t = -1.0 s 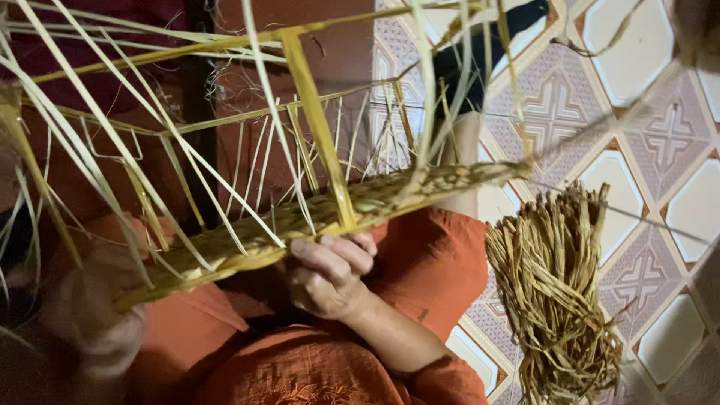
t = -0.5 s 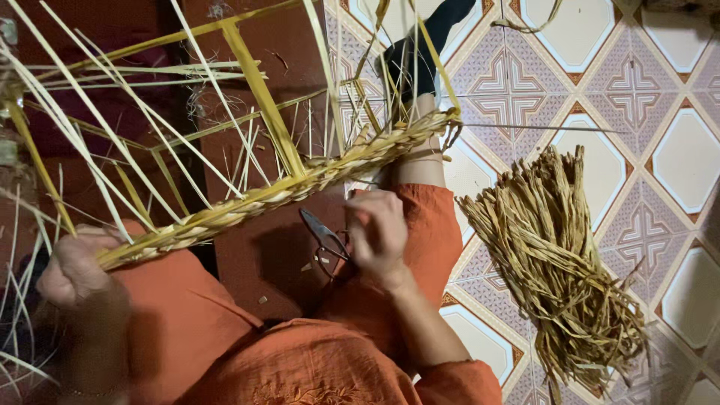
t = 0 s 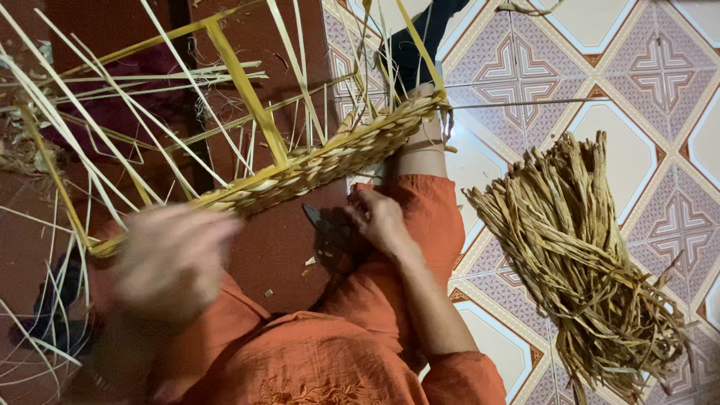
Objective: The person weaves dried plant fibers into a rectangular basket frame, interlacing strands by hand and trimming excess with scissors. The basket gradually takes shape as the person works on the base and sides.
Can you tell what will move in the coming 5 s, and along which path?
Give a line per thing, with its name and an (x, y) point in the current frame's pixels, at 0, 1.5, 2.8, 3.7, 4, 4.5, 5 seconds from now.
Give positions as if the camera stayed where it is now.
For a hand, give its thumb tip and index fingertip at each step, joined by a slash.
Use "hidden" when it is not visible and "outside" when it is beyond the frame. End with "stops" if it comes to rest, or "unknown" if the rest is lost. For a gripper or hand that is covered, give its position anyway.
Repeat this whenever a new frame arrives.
woven rectangular basket frame: (248, 135) (237, 119) (242, 117) stops
black metal scissors: (331, 234) (406, 185) (450, 179) (448, 157) (443, 156) (440, 159) (434, 160)
left hand: (214, 225)/(219, 218) (353, 107)/(358, 107) (395, 105)/(395, 113) (388, 91)/(370, 106) (369, 101)/(363, 111) (368, 100)/(365, 111) (394, 100)/(380, 123)
right hand: (353, 210)/(357, 198) (402, 243)/(420, 166) (434, 217)/(460, 162) (440, 180)/(454, 133) (440, 175)/(448, 128) (440, 175)/(443, 135) (431, 182)/(441, 135)

